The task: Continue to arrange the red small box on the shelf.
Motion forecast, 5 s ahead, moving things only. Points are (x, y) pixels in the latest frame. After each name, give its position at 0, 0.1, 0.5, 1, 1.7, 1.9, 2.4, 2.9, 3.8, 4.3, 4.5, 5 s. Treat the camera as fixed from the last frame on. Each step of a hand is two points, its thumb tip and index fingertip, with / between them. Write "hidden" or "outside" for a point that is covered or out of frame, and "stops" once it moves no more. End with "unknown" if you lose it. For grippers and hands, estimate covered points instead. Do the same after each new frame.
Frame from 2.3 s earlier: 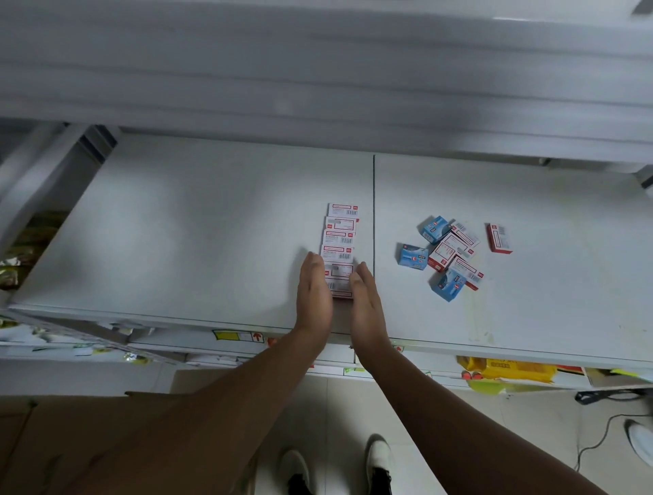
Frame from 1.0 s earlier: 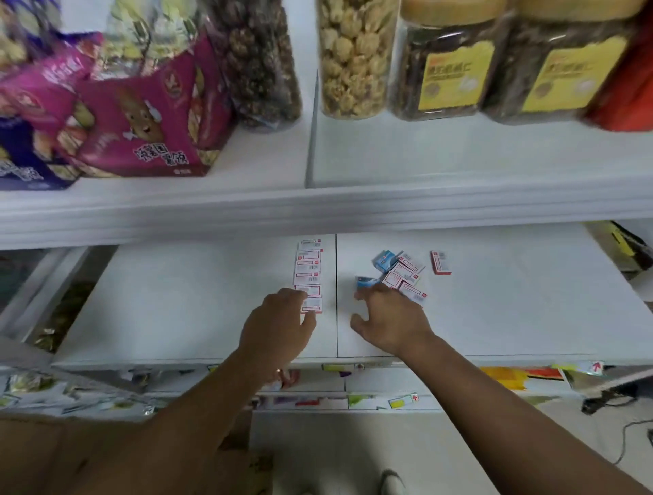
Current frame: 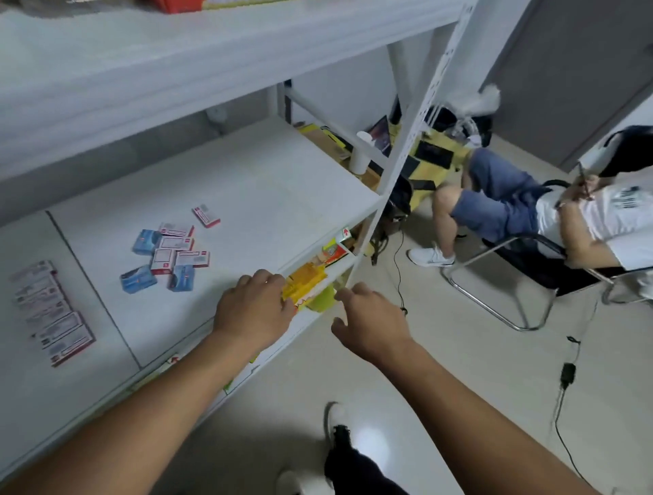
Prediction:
small red and white box: (193, 258) (193, 258) (193, 258) (193, 258) (193, 258) (193, 258) (193, 258) (193, 258) (192, 254) (192, 252) (205, 257) (193, 278)
small red and white box: (206, 215) (206, 215) (206, 215) (206, 215) (206, 215) (206, 215) (206, 215) (206, 215) (210, 222) (231, 222) (237, 230) (234, 241)
left hand: (291, 295)/(283, 284) (304, 293)/(297, 279) (349, 272)/(338, 255) (343, 280)/(321, 270) (270, 266)/(246, 259) (255, 261)/(232, 253) (252, 243)/(226, 238) (252, 242)/(226, 248) (210, 255)/(181, 255) (213, 254)/(185, 253) (216, 261)/(189, 256) (204, 289)/(187, 270)
right hand: (336, 317)/(338, 297) (356, 321)/(357, 299) (396, 294)/(394, 274) (386, 275)/(373, 254) (319, 260)/(305, 245) (302, 250)/(286, 236) (292, 226)/(273, 216) (287, 221)/(269, 214) (223, 212)/(198, 215) (245, 220)/(229, 216) (251, 225)/(232, 222) (244, 237)/(221, 234)

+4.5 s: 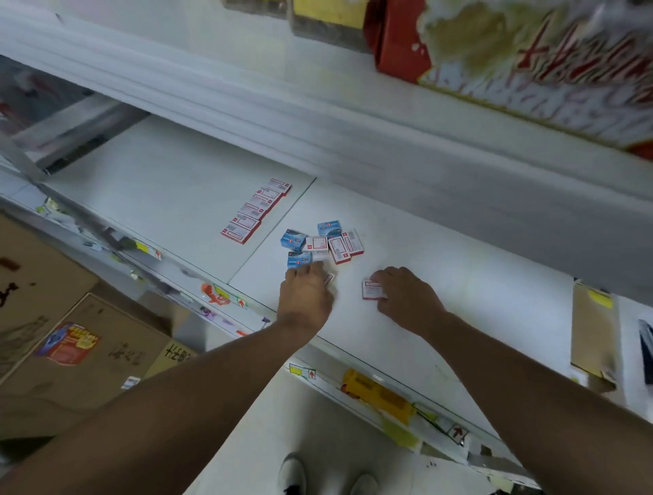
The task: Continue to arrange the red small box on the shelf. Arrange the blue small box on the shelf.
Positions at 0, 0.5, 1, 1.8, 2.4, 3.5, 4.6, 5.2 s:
small red and white box: (328, 277) (279, 278) (198, 342) outside outside outside (159, 256) (205, 245)
small red and white box: (373, 290) (337, 293) (274, 331) (119, 469) outside (107, 350) (206, 288) (207, 282)
left hand: (326, 288)/(320, 264) (269, 292)/(283, 269) (187, 362)/(183, 357) outside outside outside/(2, 331) (153, 265)/(173, 239) (197, 252)/(221, 231)
right hand: (382, 300)/(375, 281) (341, 300)/(335, 278) (276, 338)/(264, 313) (123, 487)/(107, 453) outside/(56, 494) (100, 359)/(107, 327) (201, 298)/(208, 281) (198, 292)/(211, 278)

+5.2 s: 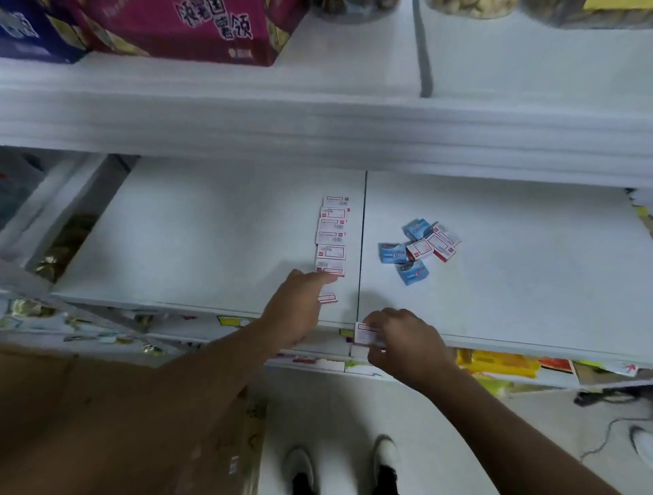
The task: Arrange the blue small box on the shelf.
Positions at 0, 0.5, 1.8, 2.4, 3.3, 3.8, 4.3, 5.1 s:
small red and white box: (328, 295) (331, 292) (323, 285) (326, 276) (329, 246) stops
small red and white box: (368, 334) (359, 328) (325, 308) (328, 294) (330, 257) stops
row of small red and white boxes: (333, 235) (333, 235) (333, 235) (333, 230) (334, 204) (334, 211) stops
left hand: (316, 305)/(334, 273) (319, 299)/(333, 286) (299, 288)/(300, 279) (304, 265)/(305, 257) (311, 226)/(317, 225) (310, 253)/(302, 250) (341, 279)/(322, 260) (428, 295)/(406, 268)
right hand: (368, 349)/(365, 328) (358, 340)/(355, 315) (338, 300)/(343, 282) (338, 276)/(343, 263) (340, 233)/(341, 226) (340, 253)/(337, 252) (377, 289)/(385, 271) (460, 307)/(465, 282)

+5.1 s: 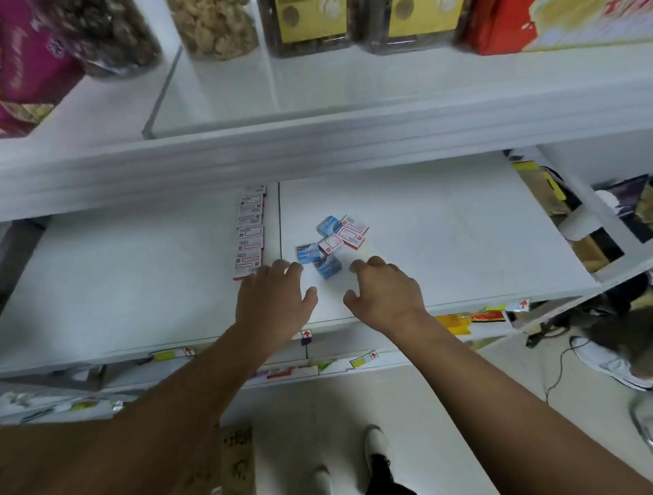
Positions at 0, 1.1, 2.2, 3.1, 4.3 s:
left hand: (316, 285)/(299, 266) (586, 415)/(570, 371) (581, 319)/(564, 286) (559, 260)/(530, 240) (426, 345)/(395, 321)
right hand: (348, 289)/(353, 265) (634, 473)/outside (608, 340)/(612, 321) (566, 267)/(548, 244) (454, 318)/(434, 288)

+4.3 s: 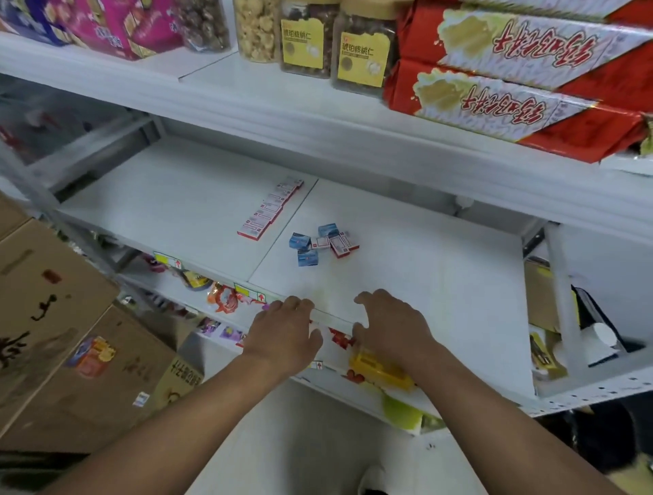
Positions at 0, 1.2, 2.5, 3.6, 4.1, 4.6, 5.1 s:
small red and white box: (340, 246) (340, 246) (341, 272) (336, 290) (325, 282) (265, 285) (163, 322)
small red and white box: (350, 241) (350, 241) (362, 257) (375, 292) (352, 281) (300, 283) (231, 306)
left hand: (318, 327)/(311, 303) (335, 265)/(330, 246) (335, 287)/(343, 265) (331, 293)/(340, 277) (323, 289)/(323, 273) (258, 295)/(260, 277) (152, 338)/(157, 308)
right hand: (352, 321)/(355, 294) (360, 268)/(362, 253) (361, 266)/(362, 249) (388, 292)/(371, 279) (358, 284)/(351, 270) (301, 287)/(293, 270) (224, 317)/(220, 301)

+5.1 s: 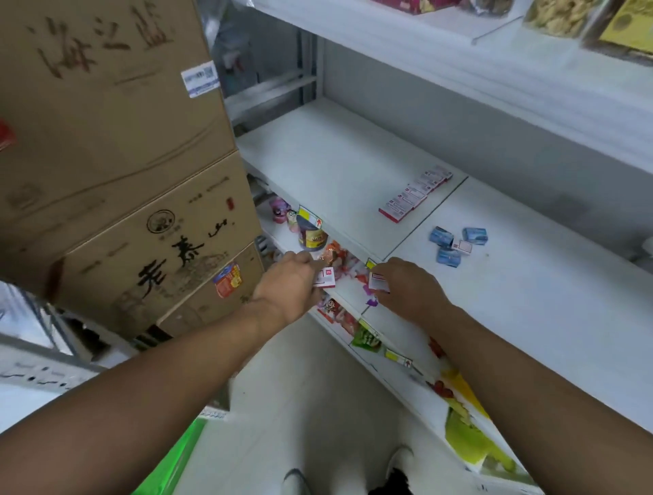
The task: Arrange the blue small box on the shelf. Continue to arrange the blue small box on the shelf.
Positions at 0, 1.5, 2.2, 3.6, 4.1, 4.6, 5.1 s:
small red and white box: (324, 277) (324, 218) (370, 214) (381, 214) stops
small red and white box: (379, 282) (351, 223) (391, 225) (374, 219) (367, 215) (370, 211) (376, 204)
left hand: (316, 288)/(323, 262) (317, 225)/(325, 208) (364, 217)/(376, 202) (360, 212)/(366, 207) (356, 216)/(361, 211) (359, 207)/(365, 211) (371, 195)/(380, 204)
right hand: (378, 291)/(374, 274) (348, 239)/(351, 226) (388, 240)/(391, 227) (373, 234)/(379, 223) (367, 230)/(377, 221) (381, 224)/(389, 215) (393, 208)/(400, 211)

